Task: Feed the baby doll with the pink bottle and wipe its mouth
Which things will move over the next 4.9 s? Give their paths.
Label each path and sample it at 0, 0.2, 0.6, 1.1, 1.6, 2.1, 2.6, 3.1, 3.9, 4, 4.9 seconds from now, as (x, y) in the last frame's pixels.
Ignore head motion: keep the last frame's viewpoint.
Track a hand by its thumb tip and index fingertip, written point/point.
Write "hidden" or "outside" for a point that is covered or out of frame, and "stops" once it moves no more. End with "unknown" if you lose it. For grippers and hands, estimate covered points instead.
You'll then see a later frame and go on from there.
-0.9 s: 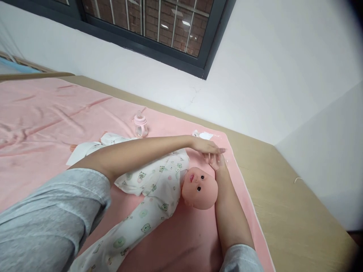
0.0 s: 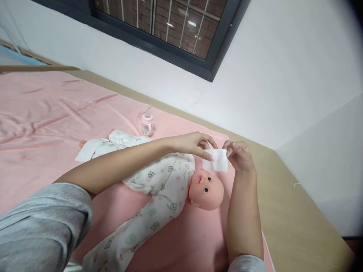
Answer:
white wipe: (216, 160) (211, 163) (194, 151) (194, 172) (193, 176) (193, 173) (193, 170) (194, 169) (201, 170) stops
left hand: (213, 161)/(217, 152) (210, 170)/(210, 165) (203, 163)/(202, 159) (192, 175)/(192, 177) (187, 173)/(190, 182) (187, 170)/(193, 179) (185, 167)/(192, 175) (186, 166)/(194, 175) (191, 168)/(200, 179) stops
right hand: (231, 143)/(228, 154) (229, 146)/(225, 157) (217, 146)/(212, 154) (216, 151)/(214, 151) stops

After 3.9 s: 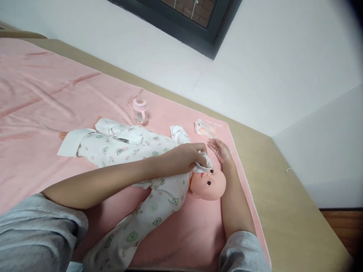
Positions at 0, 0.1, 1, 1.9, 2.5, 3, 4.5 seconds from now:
left hand: (193, 161)/(203, 173) (194, 162)/(203, 174) (194, 161)/(202, 171) (186, 164)/(193, 175) (185, 163)/(192, 173) (187, 159)/(194, 170) (198, 163)/(204, 173)

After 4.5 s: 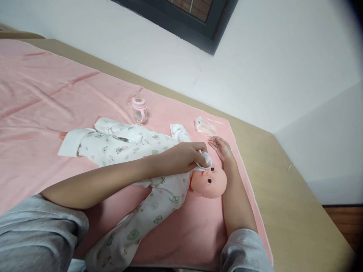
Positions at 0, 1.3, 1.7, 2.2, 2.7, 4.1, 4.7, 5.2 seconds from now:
pink baby bottle: (140, 109) (140, 109) (140, 109) (140, 109) (140, 109) (138, 109) (139, 110) (136, 100)
white wipe: (205, 162) (197, 141) (190, 139) (184, 138) (210, 144) (209, 126) stops
left hand: (198, 161)/(204, 171) (192, 144)/(199, 146) (183, 141)/(187, 146) (172, 132)/(183, 128) (136, 89)/(145, 90) (137, 117)/(139, 100) (139, 116)/(139, 95) (137, 106)/(134, 86)
right hand: (216, 138)/(214, 137) (212, 135)/(211, 133) (196, 142)/(191, 129) (185, 141)/(189, 141) (211, 145)/(215, 144) unknown

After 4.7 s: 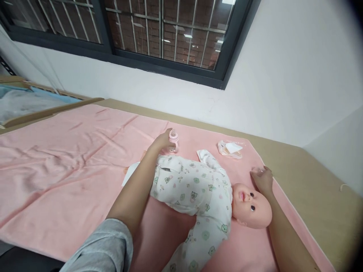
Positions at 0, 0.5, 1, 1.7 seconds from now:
pink baby bottle: (173, 141) (172, 134) (197, 135) (232, 162)
clear bottle cap: (258, 172) (258, 172) (260, 159) (254, 156)
left hand: (174, 146)/(172, 129) (173, 139)/(169, 124) (198, 141)/(201, 126) (230, 171)/(237, 142)
right hand: (251, 171)/(263, 166) (251, 172)/(268, 168) (252, 162)/(261, 154) (241, 170)/(258, 145)

